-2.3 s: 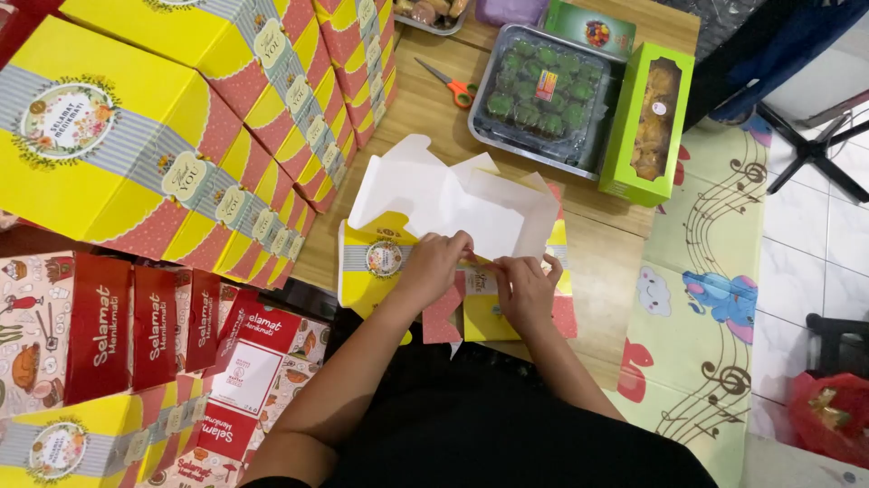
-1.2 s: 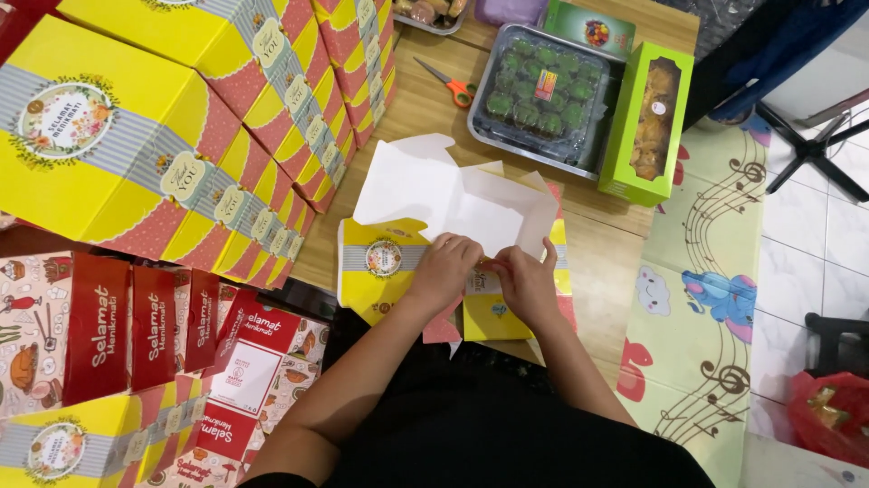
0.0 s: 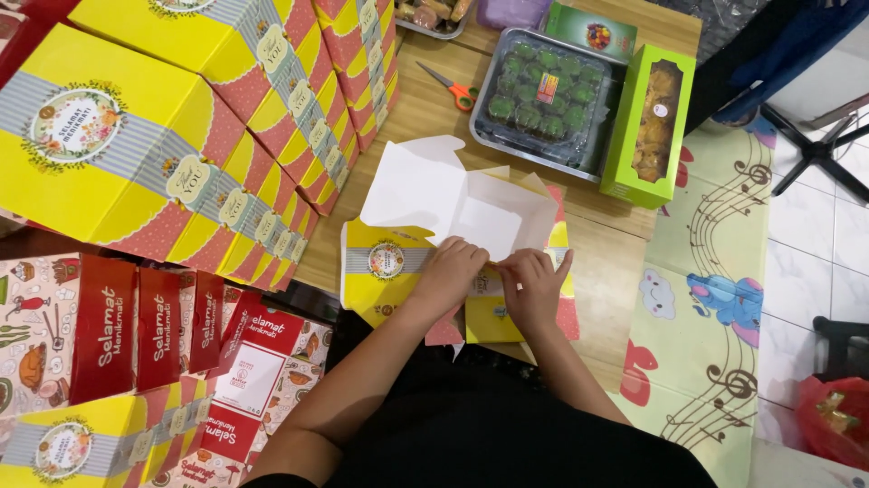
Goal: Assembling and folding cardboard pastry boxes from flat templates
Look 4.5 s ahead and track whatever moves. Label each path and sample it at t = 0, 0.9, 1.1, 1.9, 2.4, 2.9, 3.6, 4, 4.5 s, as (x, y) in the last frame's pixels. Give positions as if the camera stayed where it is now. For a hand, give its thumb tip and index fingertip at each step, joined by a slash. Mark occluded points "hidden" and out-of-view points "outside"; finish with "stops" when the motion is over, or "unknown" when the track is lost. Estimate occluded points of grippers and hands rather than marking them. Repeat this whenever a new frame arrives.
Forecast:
yellow and pink pastry box: (470, 207) (464, 201) (470, 216) (482, 230) (485, 236) (479, 232) (478, 235) (479, 237) (426, 227)
left hand: (473, 262)/(487, 254) (456, 270)/(465, 271) (419, 261)/(426, 263) (431, 278)/(442, 270) (432, 274)/(444, 262) (413, 264)/(405, 261) (433, 270)/(439, 265) (431, 264)/(433, 242) (395, 248)/(364, 214)
right hand: (501, 264)/(501, 267) (570, 248)/(568, 229) (545, 261)/(525, 242) (472, 278)/(474, 279) (461, 268)/(463, 272) (466, 269)/(463, 271) (462, 273)/(449, 272) (448, 278)/(437, 258) (486, 267)/(473, 279)

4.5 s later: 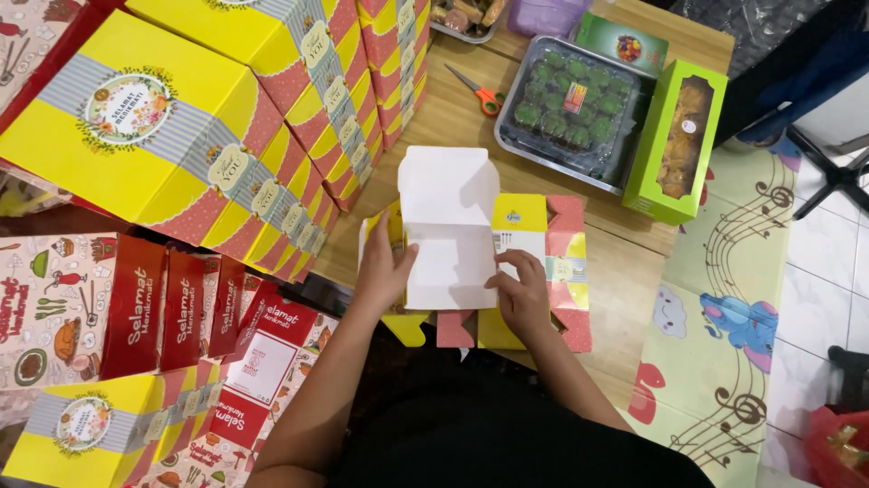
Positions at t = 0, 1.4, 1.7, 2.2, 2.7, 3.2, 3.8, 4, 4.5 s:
yellow and pink pastry box: (448, 230) (463, 230) (466, 231) (469, 231) (470, 232) (473, 231) (490, 254) stops
left hand: (416, 250)/(387, 214) (429, 240)/(420, 224) (448, 242)/(423, 215) (427, 253)/(428, 223) (450, 242)/(422, 215) (458, 232)/(417, 188) (419, 254)/(448, 230) (424, 275)/(447, 238) (433, 276)/(442, 234)
right hand: (505, 274)/(490, 286) (508, 259)/(506, 231) (498, 253)/(513, 221) (524, 259)/(518, 232) (506, 254)/(513, 222) (499, 247)/(517, 204) (549, 253)/(529, 234) (538, 275)/(525, 244) (534, 271)/(529, 239)

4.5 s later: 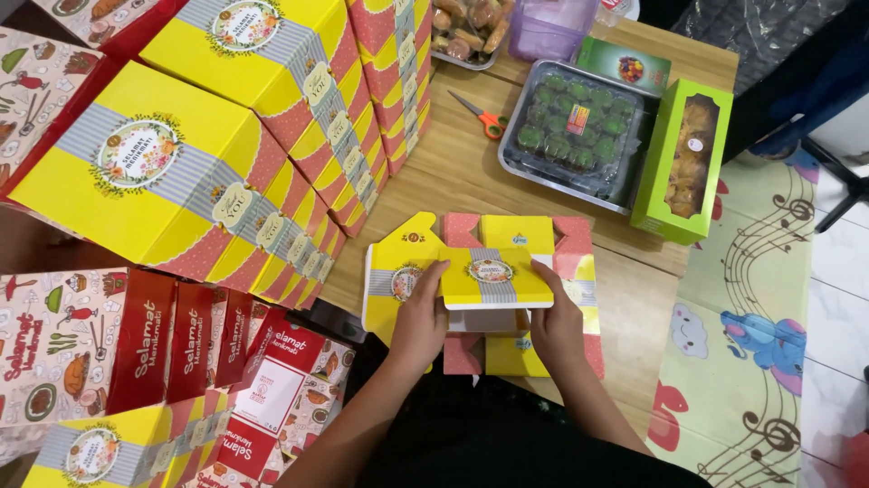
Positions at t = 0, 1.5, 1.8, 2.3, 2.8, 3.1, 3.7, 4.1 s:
right hand: (542, 297)/(535, 265) (514, 321)/(529, 275) (515, 310)/(522, 263) (515, 305)/(525, 259) (522, 303)/(524, 256) (520, 303)/(523, 258) (517, 304)/(521, 261) (550, 307)/(540, 267)

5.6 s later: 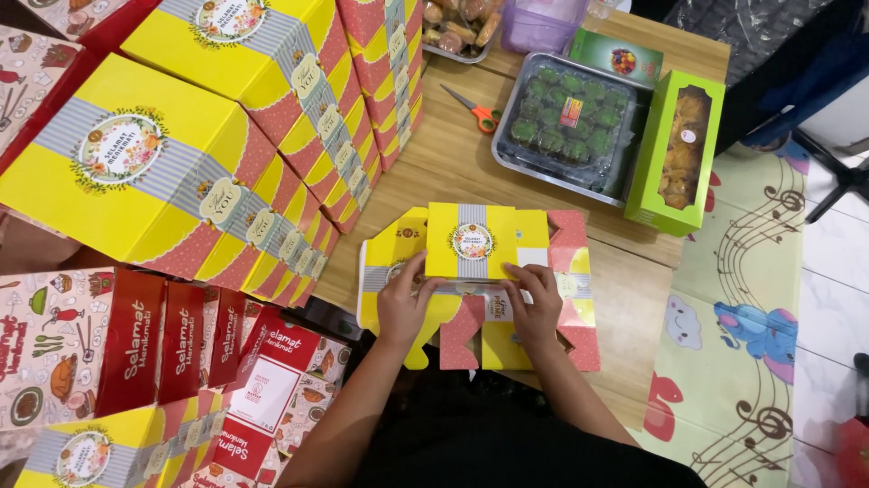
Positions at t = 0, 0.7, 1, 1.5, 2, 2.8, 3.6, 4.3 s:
yellow and pink pastry box: (471, 245) (471, 241) (471, 242) (472, 243) (473, 245) (474, 246) (445, 236) (443, 156)
left hand: (441, 281)/(423, 253) (455, 275)/(424, 250) (445, 274)/(423, 249) (425, 272)/(428, 264) (429, 275)/(433, 267) (440, 282)/(434, 279) (455, 292)/(404, 231) (469, 197)/(414, 163)
right hand: (507, 279)/(508, 266) (504, 281)/(506, 267) (504, 281)/(505, 268) (507, 283)/(507, 272) (515, 278)/(514, 274) (514, 279)/(519, 271) (534, 267)/(521, 252) (505, 281)/(495, 273)

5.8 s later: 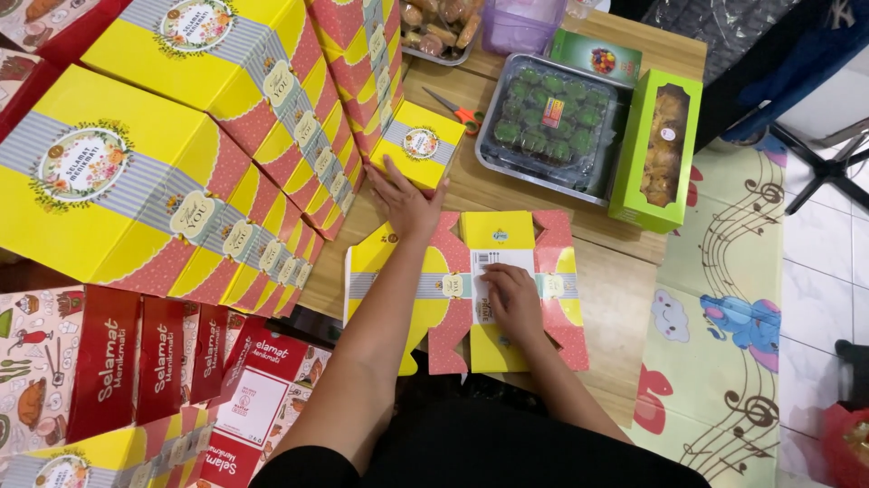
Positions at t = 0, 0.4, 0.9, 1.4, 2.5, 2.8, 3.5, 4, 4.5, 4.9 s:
flat yellow and pink box template: (464, 289) (464, 289) (463, 294) (480, 298) (451, 299) (444, 290) (469, 291) (468, 292) (493, 287) (497, 264)
left hand: (446, 182)/(387, 158) (436, 259)/(411, 228) (411, 308)/(369, 275) (366, 288)/(314, 267) (353, 292)/(343, 265) (364, 285)/(355, 258) (444, 305)/(446, 257) (431, 304)/(430, 249) (462, 298)/(460, 255) (465, 302)/(470, 304)
right hand: (491, 285)/(481, 277) (531, 300)/(545, 276) (562, 312)/(585, 293) (603, 316)/(612, 297) (582, 285)/(568, 265) (498, 303)/(495, 273) (480, 312)/(487, 278) (480, 311)/(486, 278) (490, 308)/(484, 276) (489, 307)/(490, 307)

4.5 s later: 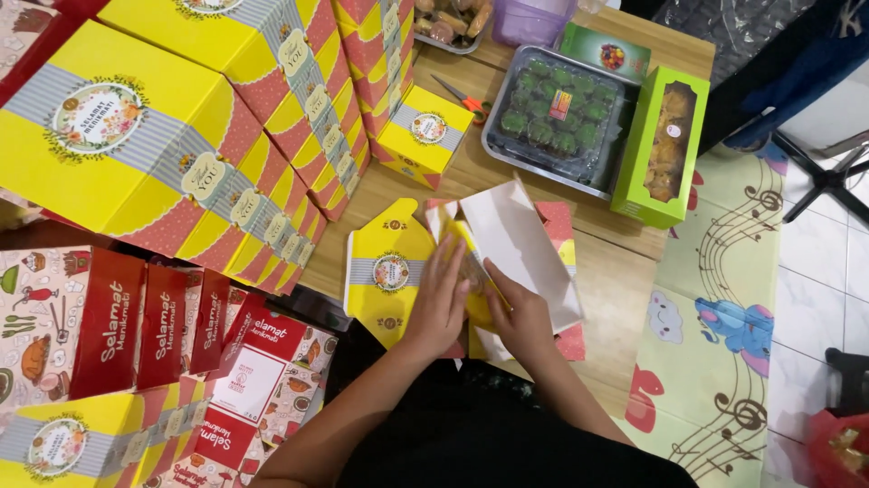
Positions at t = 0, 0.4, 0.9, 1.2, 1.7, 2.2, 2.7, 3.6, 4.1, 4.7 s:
flat yellow and pink box template: (497, 268) (501, 247) (508, 247) (504, 250) (498, 252) (471, 252) (469, 254) (463, 270) (463, 270) (466, 259)
left hand: (464, 282)/(464, 238) (466, 286)/(471, 289) (461, 283)/(451, 242) (464, 294)/(473, 258) (450, 301)/(455, 290) (347, 252)/(361, 249) (358, 267)/(382, 249) (429, 225)/(445, 194) (455, 285)/(450, 275) (455, 289)/(450, 276)
right hand: (491, 293)/(486, 262) (490, 292)/(490, 293) (524, 310)/(600, 300) (522, 308)/(534, 279) (547, 318)/(536, 292) (514, 320)/(523, 312) (463, 327)/(454, 299) (433, 341)/(439, 296) (443, 318)/(449, 292) (486, 299)/(485, 284)

